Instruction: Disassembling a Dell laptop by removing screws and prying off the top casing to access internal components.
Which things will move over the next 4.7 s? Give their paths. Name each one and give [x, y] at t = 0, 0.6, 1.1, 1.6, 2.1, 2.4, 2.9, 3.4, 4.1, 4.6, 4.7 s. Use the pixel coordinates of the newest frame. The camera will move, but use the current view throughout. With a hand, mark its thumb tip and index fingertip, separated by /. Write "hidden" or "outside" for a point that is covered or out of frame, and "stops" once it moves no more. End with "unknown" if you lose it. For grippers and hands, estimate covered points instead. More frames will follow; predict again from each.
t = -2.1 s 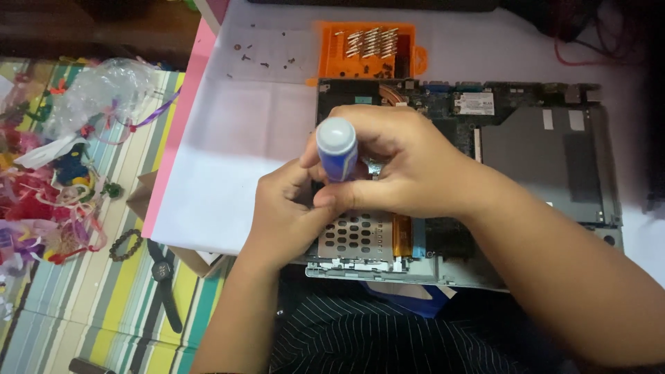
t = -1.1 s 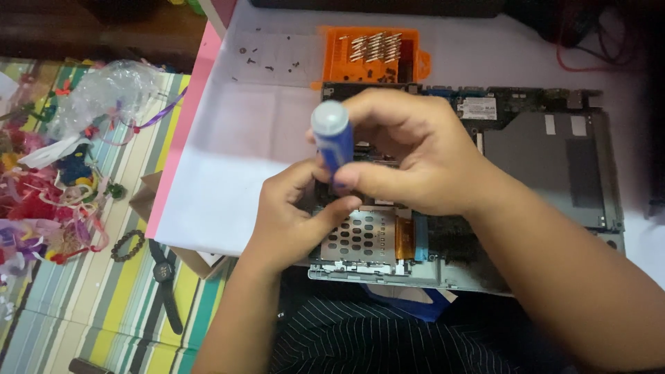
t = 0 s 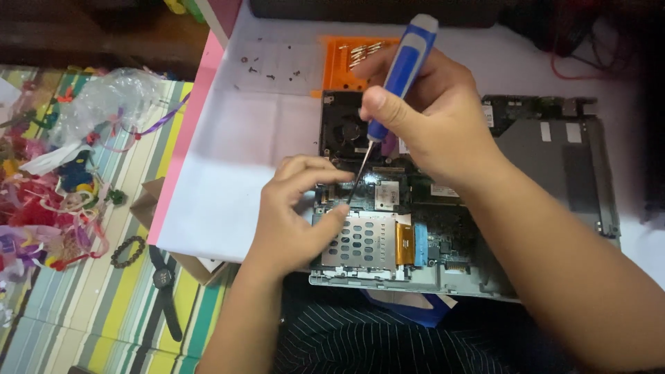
blue and grey screwdriver: [390, 106] [455, 55] [464, 45] [482, 232] [455, 239] [462, 231] [456, 234] [398, 239] [382, 255] [342, 282] [331, 286]
left hand: [343, 215]/[348, 180] [288, 114]/[294, 100] [305, 148]/[309, 124] [364, 253]/[394, 233] [365, 254]/[393, 239] [317, 220]/[352, 203] [241, 196]/[279, 181] [245, 197]/[281, 184] [271, 210]/[318, 197] [337, 284]/[346, 257] [330, 282]/[339, 269]
right hand: [368, 101]/[364, 72] [472, 10]/[454, 8] outside [457, 232]/[461, 213] [414, 246]/[436, 229] [430, 233]/[443, 219] [428, 240]/[437, 225] [364, 263]/[381, 223] [350, 301]/[359, 255] [332, 316]/[289, 277] [328, 359]/[315, 228]

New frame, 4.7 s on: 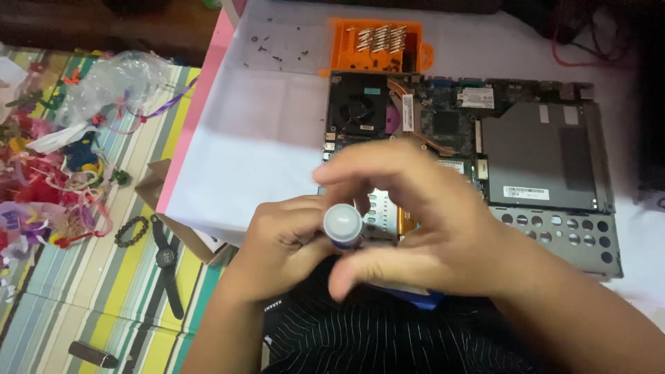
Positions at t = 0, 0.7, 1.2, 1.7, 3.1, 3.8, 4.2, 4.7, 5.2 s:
blue and grey screwdriver: [344, 229] [331, 233] [338, 230] [346, 227] [356, 239] [369, 252] [371, 252] [432, 162] [519, 123]
left hand: [336, 247]/[346, 233] [348, 269]/[352, 203] [361, 263]/[344, 230] [349, 271]/[351, 198] [346, 250]/[355, 223] [348, 262]/[342, 240] [356, 265]/[333, 242] [347, 257]/[350, 206] [304, 138]/[304, 126]
right hand: [339, 298]/[331, 173] [348, 253]/[322, 206] [336, 320]/[325, 252] [348, 259]/[334, 202] [366, 260]/[340, 234] [347, 293]/[329, 236] [330, 303]/[317, 229] [417, 174]/[473, 69] [528, 110]/[624, 20]

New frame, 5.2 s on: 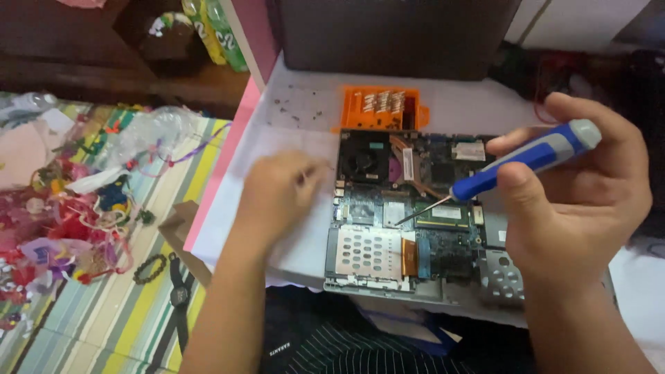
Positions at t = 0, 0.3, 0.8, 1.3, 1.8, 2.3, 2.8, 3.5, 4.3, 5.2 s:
blue and grey screwdriver: [494, 175] [521, 176] [477, 233] [455, 239] [452, 258] [441, 274] [443, 290] [441, 286] [439, 298] [431, 283]
left hand: [318, 180]/[319, 171] [310, 117]/[304, 90] [411, 279]/[431, 252] [404, 276]/[417, 258] [401, 275]/[411, 259] [398, 294]/[406, 283] [402, 299]/[409, 289] [405, 306]/[415, 297] [417, 304]/[412, 276] [426, 305]/[437, 259]
right hand: [499, 165]/[561, 103] [517, 173]/[591, 110] [466, 237]/[512, 174] [433, 250]/[469, 187] [430, 294]/[453, 218] [416, 306]/[437, 238] [411, 315]/[437, 249] [421, 308]/[420, 245] [420, 328]/[463, 269] [447, 303]/[418, 272]

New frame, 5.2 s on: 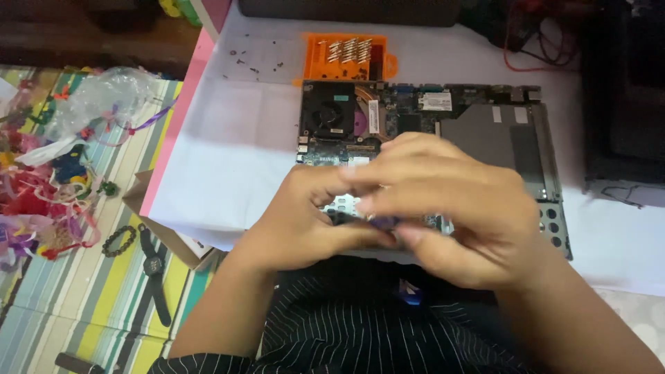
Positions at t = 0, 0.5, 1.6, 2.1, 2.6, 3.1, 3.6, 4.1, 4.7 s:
blue and grey screwdriver: [382, 220] [382, 207] [395, 195] [386, 217] [388, 197] [396, 208] [471, 148] [512, 137] [519, 88]
left hand: [384, 246]/[394, 201] [397, 241]/[375, 203] [377, 223]/[392, 177] [382, 241]/[372, 225] [391, 239]/[382, 195] [385, 234]/[384, 206] [358, 225]/[368, 183] [361, 190]/[362, 189] [288, 113]/[291, 90]
right hand: [399, 239]/[369, 209] [373, 244]/[370, 176] [392, 215]/[384, 178] [368, 271]/[364, 203] [374, 228]/[385, 155] [388, 232]/[372, 192] [461, 135]/[518, 63] [522, 115]/[590, 47] [552, 41]/[556, 10]

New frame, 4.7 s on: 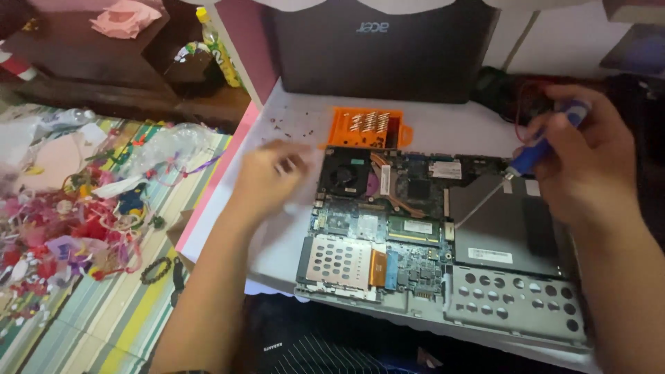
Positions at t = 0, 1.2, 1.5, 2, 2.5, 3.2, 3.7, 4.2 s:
blue and grey screwdriver: [525, 161] [494, 160] [491, 159] [489, 162] [512, 192] [499, 195] stops
perforated metal card cage with orange ribbon cable: [348, 263] [367, 260] [375, 257] [389, 252] [375, 232] [387, 265] [395, 261] [398, 261]
left hand: [303, 171]/[308, 151] [371, 287]/[353, 229] [391, 293]/[370, 227] [359, 290]/[395, 220] [374, 250]/[381, 221] [389, 287]/[394, 246] [396, 283]/[397, 246] [395, 283]/[399, 259]
right hand: [554, 120]/[556, 92] [521, 124]/[519, 107] [514, 124]/[517, 105] [511, 124]/[505, 113] [491, 148]/[489, 138] [479, 153]/[476, 146] stops

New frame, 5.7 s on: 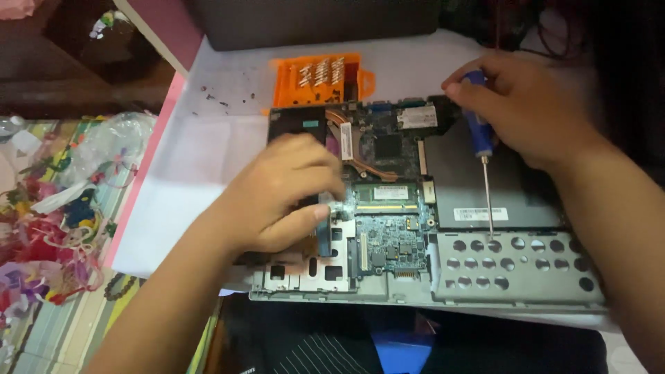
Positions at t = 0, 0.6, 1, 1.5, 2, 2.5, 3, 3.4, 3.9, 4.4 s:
blue and grey screwdriver: [482, 143] [477, 142] [491, 155] [500, 152] [487, 142] [477, 134] [490, 129] [504, 125] [477, 133] [451, 133]
perforated metal card cage with orange ribbon cable: [309, 235] [288, 238] [335, 169] [464, 111] outside outside hidden hidden hidden hidden
left hand: [324, 218]/[338, 200] [303, 263]/[290, 210] [340, 193]/[311, 146] [473, 173]/[437, 84] outside [429, 158]/[445, 109] [314, 190]/[328, 171] [286, 167]/[311, 147] [287, 170]/[306, 154] [307, 183]/[315, 156]
right hand: [458, 91]/[450, 89] [452, 93]/[444, 91] [449, 123]/[426, 119] [459, 96]/[452, 104] [463, 81]/[452, 90] [478, 77]/[461, 80] [492, 68]/[481, 62] [524, 49]/[509, 51] [507, 90]/[502, 48] [441, 133]/[462, 77]

